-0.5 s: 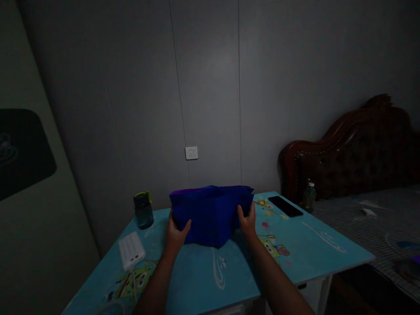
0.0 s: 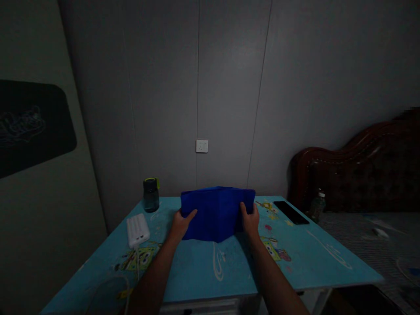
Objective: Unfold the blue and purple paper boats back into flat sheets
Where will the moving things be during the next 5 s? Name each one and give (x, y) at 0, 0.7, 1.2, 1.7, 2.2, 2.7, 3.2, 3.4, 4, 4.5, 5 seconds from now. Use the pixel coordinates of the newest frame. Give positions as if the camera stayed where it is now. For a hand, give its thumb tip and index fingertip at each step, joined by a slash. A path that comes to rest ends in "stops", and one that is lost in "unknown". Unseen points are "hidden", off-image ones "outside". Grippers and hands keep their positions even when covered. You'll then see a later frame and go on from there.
dark blue paper sheet: (217, 214) (210, 219) (208, 244) (208, 243) (208, 243) (208, 243) (208, 243) (212, 240) (211, 235) (213, 208) (215, 204)
stack of purple and blue sheets: (211, 212) (223, 265) (218, 278) (213, 283) (208, 287) (208, 287) (208, 287) (210, 283) (203, 274) (228, 182) (213, 178)
left hand: (195, 210)/(192, 206) (196, 244)/(203, 246) (211, 283)/(215, 256) (219, 310)/(222, 265) (219, 310)/(221, 269) (213, 269)/(220, 259) (205, 231)/(198, 219) (204, 231)/(197, 220) (197, 226)/(190, 215) (193, 203)/(191, 195) (199, 206)/(190, 194)
right hand: (242, 203)/(245, 201) (235, 205)/(235, 199) (197, 229)/(198, 215) (194, 235)/(194, 223) (196, 218)/(199, 209) (216, 215)/(218, 205) (220, 227)/(227, 218) (221, 224)/(226, 214) (222, 217)/(221, 218) (229, 195)/(229, 190) (229, 197)/(234, 192)

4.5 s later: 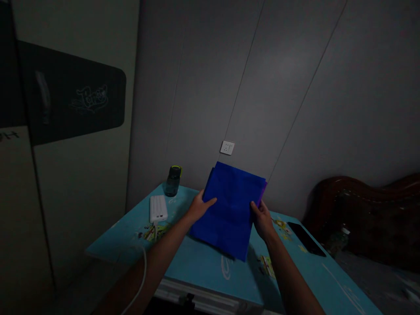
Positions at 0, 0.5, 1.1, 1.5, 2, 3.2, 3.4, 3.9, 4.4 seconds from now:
dark blue paper sheet: (230, 210) (233, 206) (236, 215) (241, 227) (229, 214) (209, 209) stops
stack of purple and blue sheets: (262, 190) (246, 182) (250, 196) (253, 187) (229, 161) (208, 233) stops
left hand: (215, 199)/(212, 191) (220, 204)/(213, 190) (222, 207)/(219, 207) (230, 213)/(228, 204) (215, 191)/(213, 190) (194, 243)/(199, 243) (194, 247)/(200, 246) (211, 252)/(207, 228) (211, 250)/(205, 234)
right hand: (251, 202)/(250, 197) (251, 204)/(255, 200) (265, 202)/(266, 198) (278, 198)/(279, 198) (250, 211)/(248, 206) (245, 220)/(243, 224) (244, 211)/(242, 212) (201, 214)/(204, 205) (212, 208)/(217, 202)

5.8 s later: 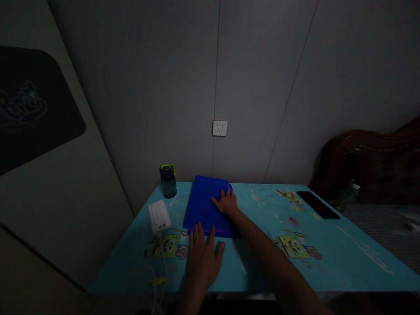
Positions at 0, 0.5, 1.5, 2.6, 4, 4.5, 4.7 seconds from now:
dark blue paper sheet: (209, 205) (209, 205) (209, 205) (209, 205) (219, 208) (234, 200) (244, 198)
left hand: (222, 243)/(213, 226) (225, 254)/(226, 242) (228, 259)/(230, 252) (228, 259)/(230, 252) (249, 257)/(254, 248) (267, 254)/(268, 243) (253, 228)/(247, 225)
right hand: (212, 196)/(224, 190) (263, 213)/(258, 212) (258, 216)/(256, 220) (237, 226)/(233, 212) (241, 220)/(233, 215) (268, 206)/(263, 197) (278, 207)/(274, 197)

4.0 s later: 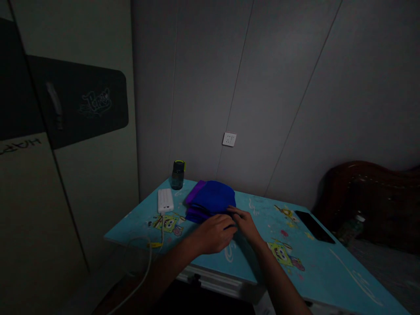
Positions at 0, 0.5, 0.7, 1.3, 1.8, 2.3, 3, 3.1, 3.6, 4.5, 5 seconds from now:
dark blue paper sheet: (215, 198) (229, 195) (238, 195) (235, 218) (230, 214) (236, 207) (229, 212) (229, 212) (230, 211) (230, 211) (230, 220)
left hand: (232, 238)/(237, 233) (245, 234)/(249, 229) (239, 214)/(235, 214) (221, 206)/(219, 200) (214, 207)/(211, 197) (207, 194)/(212, 196) (216, 203)/(215, 198) (216, 203)/(215, 198) (214, 201)/(213, 195) (215, 203)/(212, 192) (213, 205)/(213, 203)
right hand: (232, 213)/(226, 209) (257, 207)/(255, 201) (266, 209)/(265, 202) (257, 227)/(256, 220) (242, 210)/(244, 210) (252, 206)/(251, 201) (243, 212)/(243, 206) (243, 212)/(242, 208) (246, 208)/(249, 201) (246, 210)/(250, 199) (247, 214)/(247, 214)

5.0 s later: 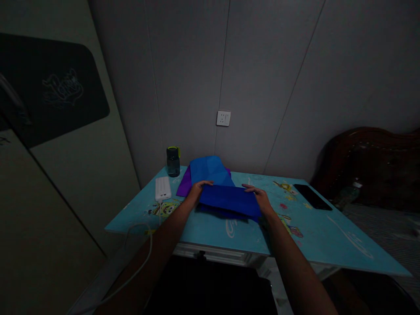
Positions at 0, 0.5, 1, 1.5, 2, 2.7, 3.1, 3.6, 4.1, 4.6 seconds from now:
dark blue paper sheet: (229, 200) (229, 200) (228, 198) (230, 197) (230, 197) (256, 183) (255, 183) (252, 183) (246, 186) (234, 203)
light blue paper sheet: (210, 171) (210, 171) (210, 171) (210, 171) (210, 171) (214, 176) (213, 177) (214, 181) (208, 181) (207, 186)
left hand: (211, 188)/(211, 185) (212, 187)/(212, 189) (205, 180)/(210, 175) (215, 191)/(215, 182) (215, 191)/(215, 183) (211, 174)/(213, 175) (230, 190)/(227, 185) (220, 209)/(223, 195) (219, 204)/(220, 193) (215, 184)/(216, 181)
right hand: (246, 193)/(246, 192) (253, 185)/(245, 189) (244, 190)/(246, 180) (244, 190)/(245, 185) (242, 192)/(243, 191) (269, 186)/(271, 186) (270, 187)/(272, 188) (267, 186)/(268, 186) (260, 186)/(260, 186) (244, 195)/(244, 193)

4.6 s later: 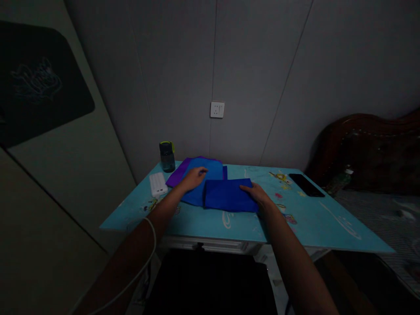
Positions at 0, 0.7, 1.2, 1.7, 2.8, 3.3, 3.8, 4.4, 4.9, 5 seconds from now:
dark blue paper sheet: (230, 195) (234, 206) (229, 209) (228, 210) (232, 210) (235, 209) stops
left hand: (210, 177)/(211, 174) (230, 201)/(232, 193) (224, 198)/(229, 192) (225, 200)/(230, 192) (233, 206)/(236, 199) (233, 206)/(234, 192) (234, 201)/(234, 185) (235, 200)/(228, 189) stops
right hand: (239, 187)/(240, 184) (239, 198)/(240, 194) (245, 208)/(229, 200) (239, 220)/(232, 206) (251, 216)/(246, 211) (258, 211)/(258, 211) (257, 206)/(259, 205) (258, 199)/(257, 196) (260, 199)/(258, 201) (261, 196)/(260, 198)

